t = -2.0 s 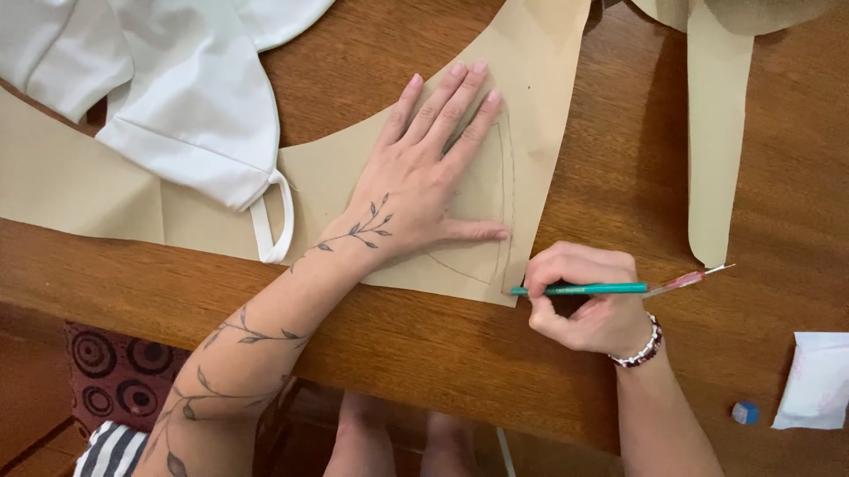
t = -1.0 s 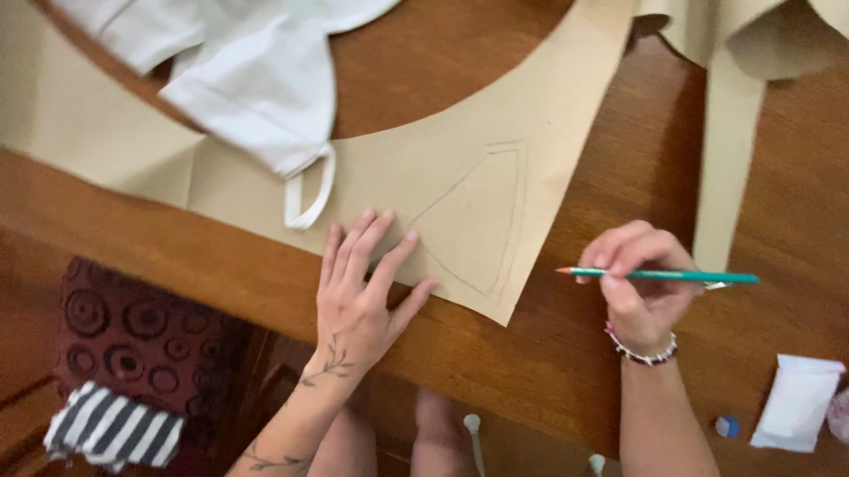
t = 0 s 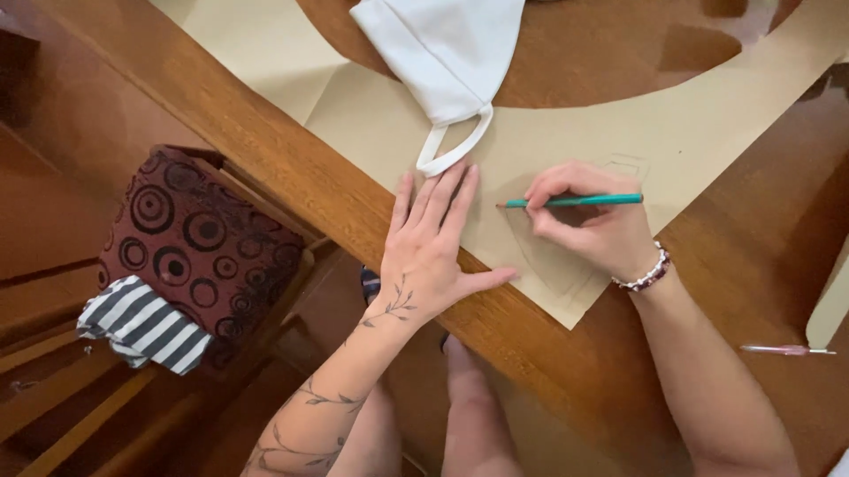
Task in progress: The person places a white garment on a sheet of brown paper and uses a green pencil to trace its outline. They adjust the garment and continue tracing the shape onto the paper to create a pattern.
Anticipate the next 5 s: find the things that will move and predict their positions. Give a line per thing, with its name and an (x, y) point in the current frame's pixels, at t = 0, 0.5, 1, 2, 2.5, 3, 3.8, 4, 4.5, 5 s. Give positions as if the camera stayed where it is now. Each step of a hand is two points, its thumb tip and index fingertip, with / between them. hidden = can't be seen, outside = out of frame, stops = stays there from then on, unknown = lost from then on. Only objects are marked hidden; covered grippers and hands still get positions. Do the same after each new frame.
green pencil: (570, 201) (573, 205) (573, 204) (582, 222) (588, 234) (587, 235) (597, 250) (597, 253) (605, 257) (609, 265)
right hand: (531, 208)/(533, 210) (537, 213)/(536, 217) (536, 214)/(538, 218) (550, 232)/(551, 241) (559, 245)/(557, 253) (556, 245)/(555, 252) (573, 261)/(565, 270) (574, 265)/(568, 273) (585, 272)/(579, 282) (596, 284)/(589, 291)

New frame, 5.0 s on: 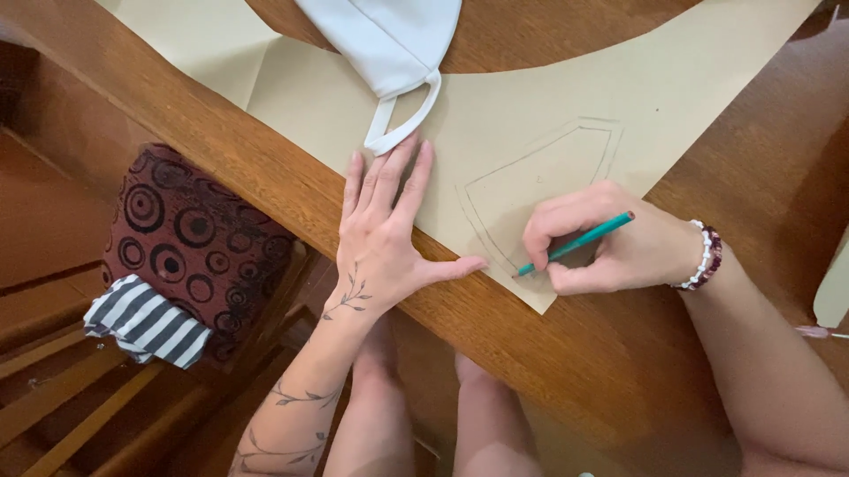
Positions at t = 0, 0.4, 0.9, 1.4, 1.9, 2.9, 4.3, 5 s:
green pencil: (573, 245) (581, 254) (582, 200) (693, 316) (699, 285) (731, 363) (682, 191) (682, 200)
brown paper sheet with traced outline: (458, 133) (458, 133) (458, 133) (458, 133) (462, 127) (508, 80) (499, 50) (499, 50)
left hand: (491, 260)/(427, 146) (493, 258)/(427, 146) (488, 250)/(433, 148) (457, 230)/(440, 149) (462, 232)/(458, 151) (704, 179)/(775, 60) (705, 24)/outside (706, 27)/outside
right hand: (561, 267)/(551, 274) (569, 280)/(559, 285) (569, 234)/(569, 226) (668, 293)/(627, 296) (702, 268)/(634, 281) (752, 334)/(727, 297) (636, 149)/(638, 150) (637, 159)/(641, 157)

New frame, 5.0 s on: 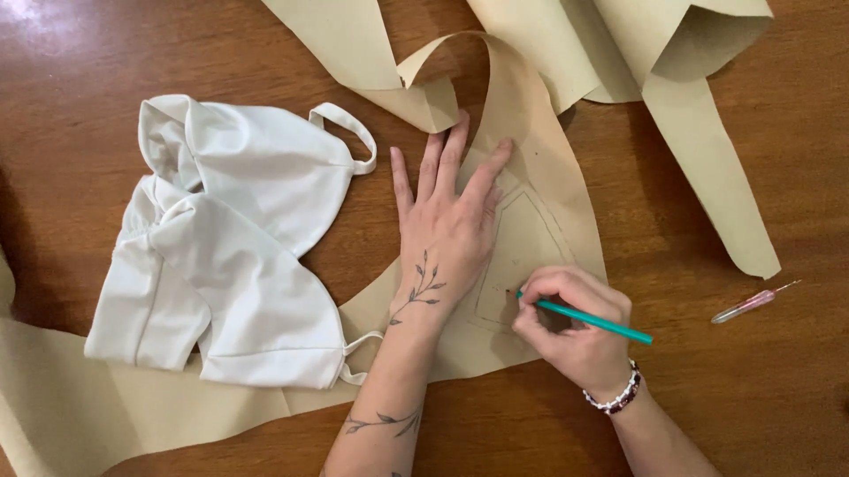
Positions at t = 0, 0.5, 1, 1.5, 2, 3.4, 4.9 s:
green pencil: (581, 315) (588, 325) (587, 320) (590, 317) (597, 315) (592, 325) (600, 311)
right hand: (526, 302)/(527, 305) (534, 296)/(538, 299) (531, 294)/(532, 297) (534, 289)/(536, 294) (538, 287)/(539, 289) (542, 294)/(541, 294) (539, 287)/(543, 290)

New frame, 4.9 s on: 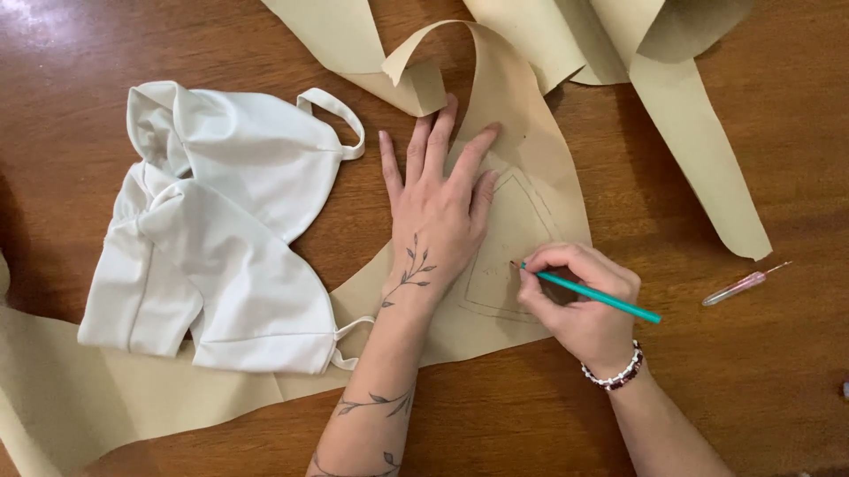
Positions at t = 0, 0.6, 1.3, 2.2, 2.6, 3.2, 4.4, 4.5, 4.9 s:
green pencil: (588, 291) (586, 299) (589, 296) (591, 299) (625, 296) (611, 304) (609, 287) stops
right hand: (527, 269)/(531, 272) (528, 275)/(530, 278) (533, 267)/(534, 271) (537, 263)/(538, 268) (557, 262)/(572, 271) (543, 277)/(548, 278) (549, 257)/(550, 262) (551, 258)/(551, 263) (558, 258)/(557, 262)

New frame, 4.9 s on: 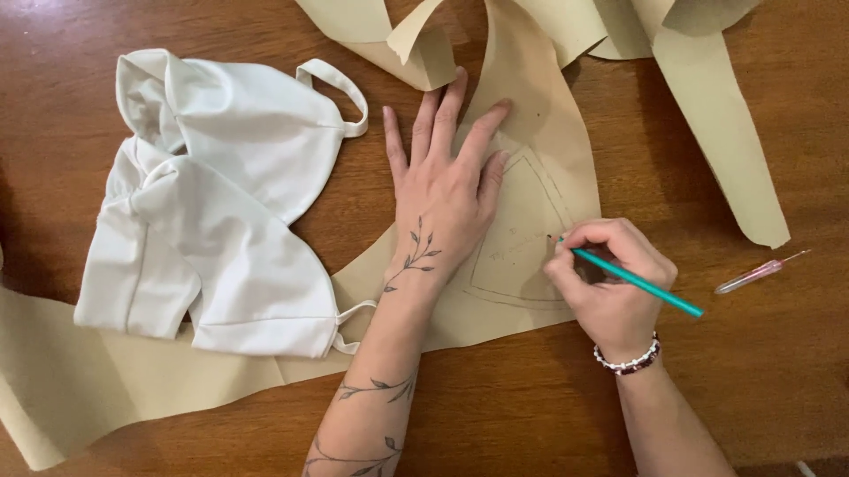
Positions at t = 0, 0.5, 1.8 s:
green pencil: (626, 276) (630, 271) (660, 243)
right hand: (567, 243)/(566, 247) (566, 238)/(572, 243) (603, 236)/(601, 241)

